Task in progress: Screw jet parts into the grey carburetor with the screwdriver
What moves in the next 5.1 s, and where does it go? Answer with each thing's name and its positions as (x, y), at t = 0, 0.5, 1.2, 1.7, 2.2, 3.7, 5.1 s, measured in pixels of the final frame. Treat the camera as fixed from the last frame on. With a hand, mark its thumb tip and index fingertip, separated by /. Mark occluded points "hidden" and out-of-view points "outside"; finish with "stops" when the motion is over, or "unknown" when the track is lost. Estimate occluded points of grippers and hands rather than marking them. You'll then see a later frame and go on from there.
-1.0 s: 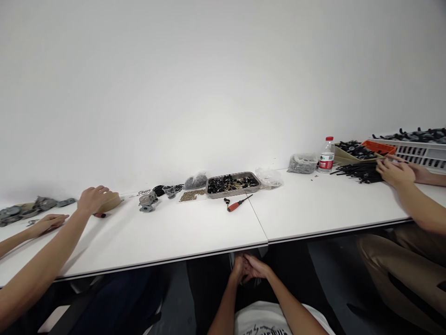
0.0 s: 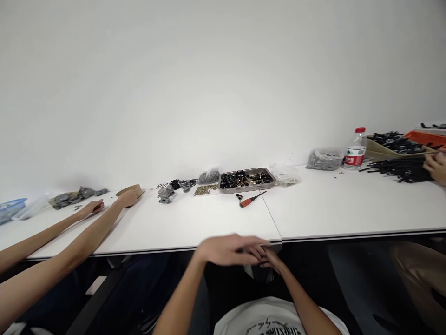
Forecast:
grey metal carburetor: (166, 193) (163, 191) (161, 191) (162, 190) (165, 192) (256, 220) (249, 216)
left hand: (258, 263)/(273, 246) (178, 181)/(178, 177) (175, 191)/(169, 186) (172, 189)/(168, 186) (174, 189)/(170, 187) (252, 215)/(259, 206) (225, 191)/(223, 193)
right hand: (260, 242)/(256, 247) (260, 246)/(256, 250) (259, 246)/(255, 252) (259, 245)/(256, 253) (259, 245)/(256, 252) (259, 224)/(261, 212) (246, 220)/(245, 213)

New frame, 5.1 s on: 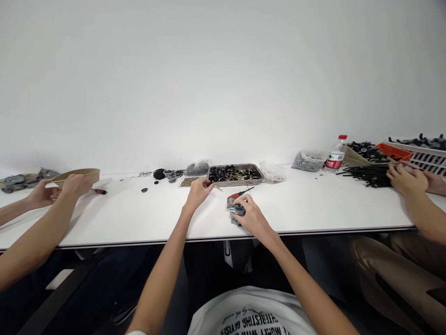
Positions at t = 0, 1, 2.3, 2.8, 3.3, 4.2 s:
brass jet part with black cap: (210, 184) (220, 212) (219, 215) (221, 217) (229, 217) (230, 216)
left hand: (214, 184)/(212, 186) (222, 209)/(219, 212) (220, 219)/(214, 216) (222, 220)/(216, 219) (229, 217)/(228, 219) (231, 215)/(228, 216)
right hand: (233, 214)/(232, 207) (244, 213)/(241, 203) (243, 220)/(241, 208) (243, 219)/(242, 208) (243, 220)/(241, 208) (240, 220)/(238, 207)

